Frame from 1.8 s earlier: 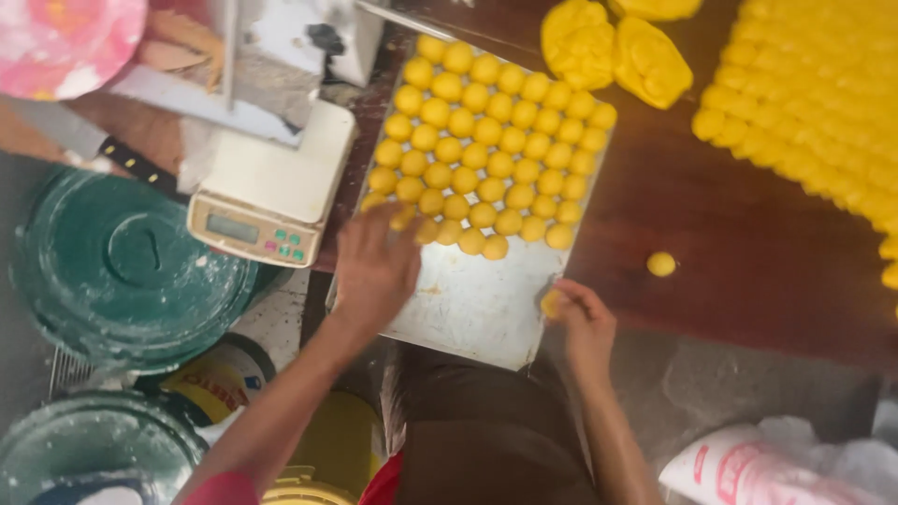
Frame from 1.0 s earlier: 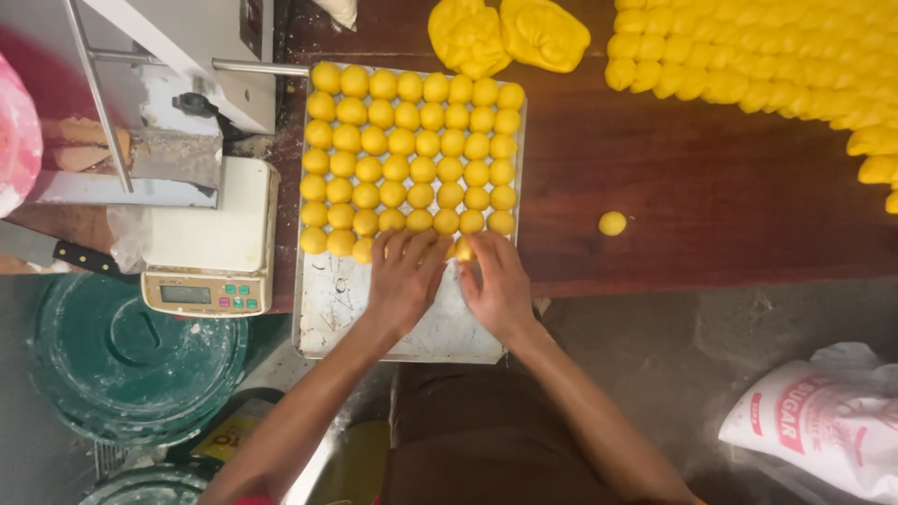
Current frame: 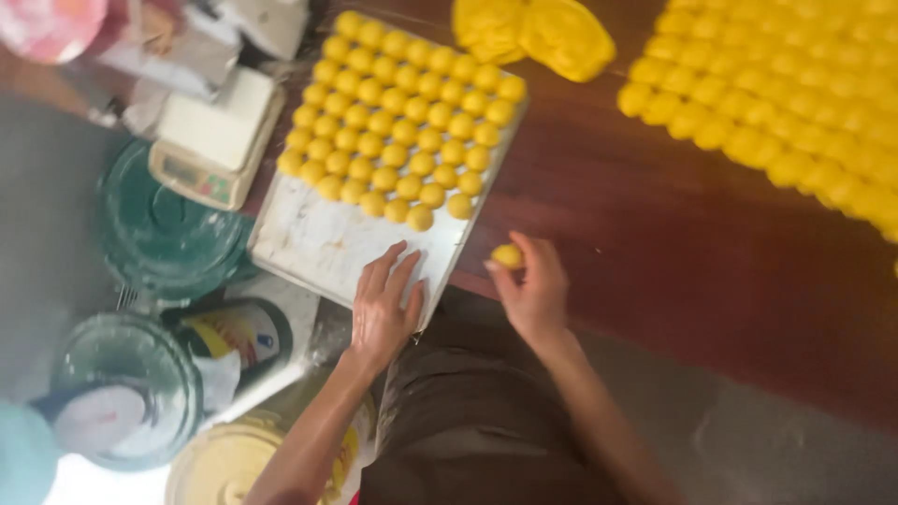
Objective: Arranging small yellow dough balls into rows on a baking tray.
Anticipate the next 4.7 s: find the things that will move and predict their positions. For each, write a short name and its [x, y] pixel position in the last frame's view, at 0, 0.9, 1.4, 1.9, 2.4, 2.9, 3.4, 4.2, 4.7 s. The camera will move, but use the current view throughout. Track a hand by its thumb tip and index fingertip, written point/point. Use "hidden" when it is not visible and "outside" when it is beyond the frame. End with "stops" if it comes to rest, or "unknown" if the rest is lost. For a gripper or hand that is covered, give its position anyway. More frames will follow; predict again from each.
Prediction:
small yellow dough ball: [507, 257] [437, 224] stops
small yellow dough ball: hidden hidden hidden hidden [633, 98] [633, 98] [650, 158] [675, 252] [658, 236]
small yellow dough ball: hidden hidden hidden hidden [659, 109] [659, 109] [673, 168] [696, 257] [674, 239]
left hand: [417, 285]/[414, 253] [414, 236]/[418, 210] [416, 238]/[412, 207] [363, 224]/[358, 191] [380, 222]/[366, 173] [410, 229]/[396, 179] [437, 253]/[427, 218] [311, 191]/[298, 163] [393, 237]/[381, 200]
right hand: [493, 262]/[513, 237] [426, 233]/[433, 209] [438, 237]/[438, 214] [459, 233]/[468, 212] [544, 228]/[587, 204] [536, 238]/[579, 206] [601, 156]/[631, 126] [680, 261]/[693, 266] [667, 243]/[685, 238]

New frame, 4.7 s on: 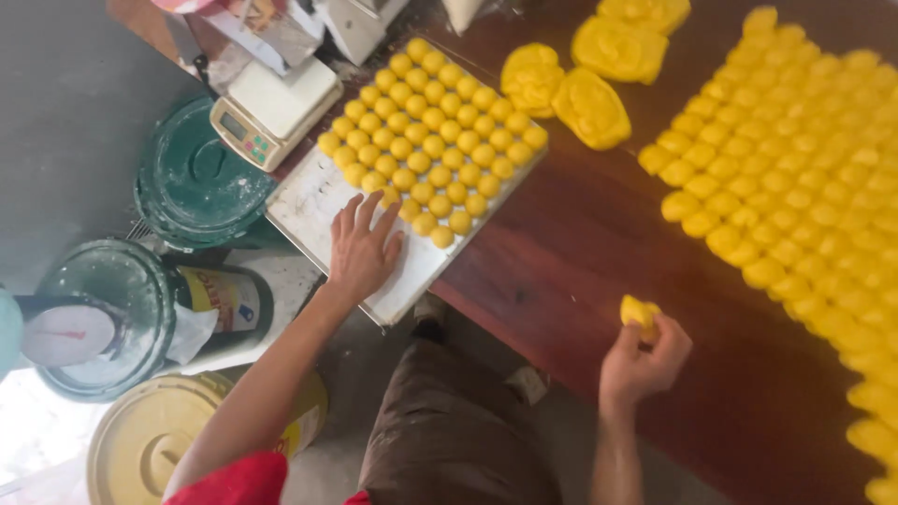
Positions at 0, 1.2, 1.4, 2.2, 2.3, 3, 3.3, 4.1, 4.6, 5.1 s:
small yellow dough ball: [633, 309] hidden hidden hidden hidden hidden hidden hidden hidden [456, 290]
small yellow dough ball: [647, 317] [672, 408] hidden hidden hidden hidden hidden hidden hidden hidden
left hand: [398, 239]/[398, 203] [529, 313]/[527, 302] [569, 301]/[578, 284] [597, 294]/[600, 287] [597, 295]/[612, 277] [622, 287]/[635, 273] [607, 277]/[614, 265] [627, 281]/[631, 272] [608, 275]/[609, 262] [456, 266]/[467, 277]
right hand: [638, 317]/[655, 316] [669, 401]/[688, 404] [661, 364]/[684, 363] [696, 336]/[706, 351] [698, 322]/[708, 340] [688, 306]/[695, 334] [706, 331]/[715, 356] [711, 308]/[721, 340] [706, 319]/[720, 341] unknown

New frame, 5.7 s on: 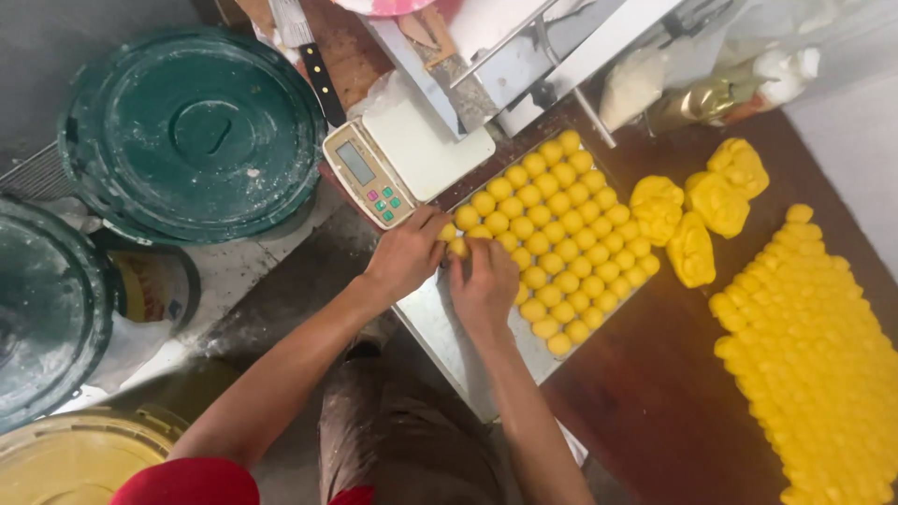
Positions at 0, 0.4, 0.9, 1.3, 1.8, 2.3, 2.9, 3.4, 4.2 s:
small yellow dough ball: [728, 348] [728, 348] [728, 348] [735, 351] [611, 431] hidden hidden hidden hidden
small yellow dough ball: [738, 365] [738, 365] [738, 365] [738, 365] [637, 423] outside hidden hidden hidden
left hand: [439, 245]/[448, 218] [444, 247]/[455, 219] [508, 293]/[504, 256] [733, 385]/[757, 367] [636, 401]/[642, 423] [606, 415]/[602, 404] [633, 395]/[632, 392] [657, 399]/[665, 391] [662, 405]/[664, 403]
right hand: [453, 256]/[466, 240] [481, 296]/[501, 272] [704, 491]/[715, 489] [707, 493]/[713, 492] [691, 479]/[696, 472] [682, 493]/[689, 493] [700, 437]/[703, 449] [711, 420]/[716, 434] [706, 429]/[709, 446]

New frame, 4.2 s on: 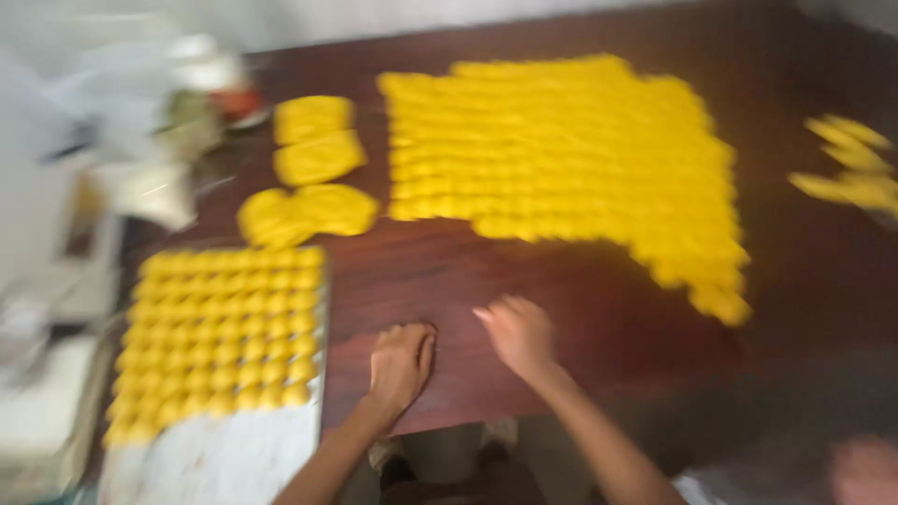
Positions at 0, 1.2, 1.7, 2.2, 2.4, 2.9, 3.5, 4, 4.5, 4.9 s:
small yellow dough ball: hidden hidden hidden hidden hidden [379, 385] [266, 407] [262, 413] hidden hidden
small yellow dough ball: hidden hidden hidden hidden [513, 301] [517, 333] [258, 416] [261, 412] [268, 418] [268, 418]
left hand: [427, 336]/[428, 331] [409, 314]/[408, 309] [410, 304]/[405, 301] [404, 320]/[401, 312] [402, 341]/[399, 318] [305, 434]/[312, 407] [149, 456]/[141, 434] [146, 456]/[135, 427] [214, 404]/[202, 360] [232, 373]/[211, 329]
right hand: [480, 310]/[497, 318] [485, 308]/[505, 314] [478, 314]/[499, 319] [475, 317]/[483, 313] [497, 323]/[492, 304] [478, 339]/[476, 338] [165, 458]/[155, 430] [169, 471]/[168, 428] [329, 412]/[370, 376] [378, 382]/[422, 349]

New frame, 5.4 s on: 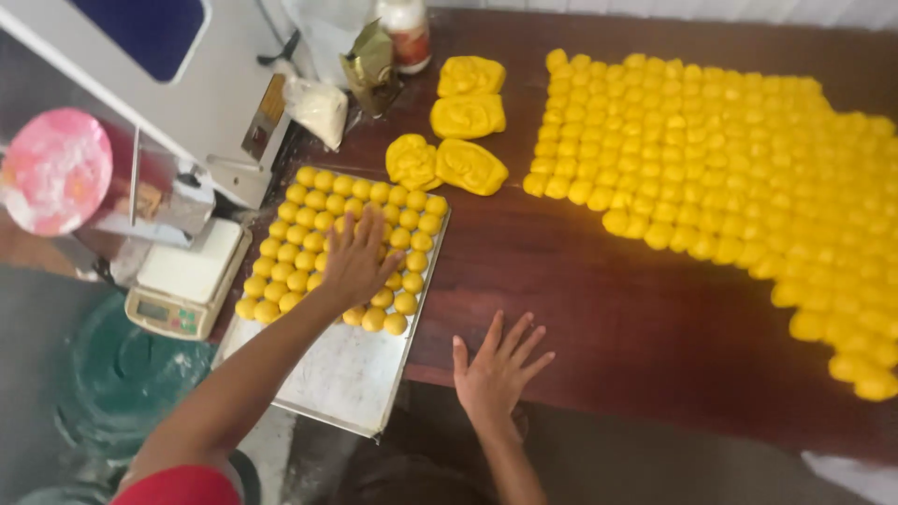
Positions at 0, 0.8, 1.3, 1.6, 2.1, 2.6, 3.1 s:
metal baking tray of dough balls: [337, 295] [337, 295] [335, 287] [352, 345] [379, 372] [368, 354] [368, 335]
left hand: [403, 257]/[380, 213] [329, 282]/[326, 250] [274, 317]/[264, 280] [298, 369]/[288, 335] [281, 422]/[269, 397] [285, 399]/[288, 362] [384, 320]/[401, 276]
right hand: [457, 340]/[502, 314] [441, 371]/[470, 360] [409, 375]/[404, 376] [443, 414]/[436, 425] [468, 446]/[460, 451] [482, 436]/[472, 439] [456, 473]/[455, 466]

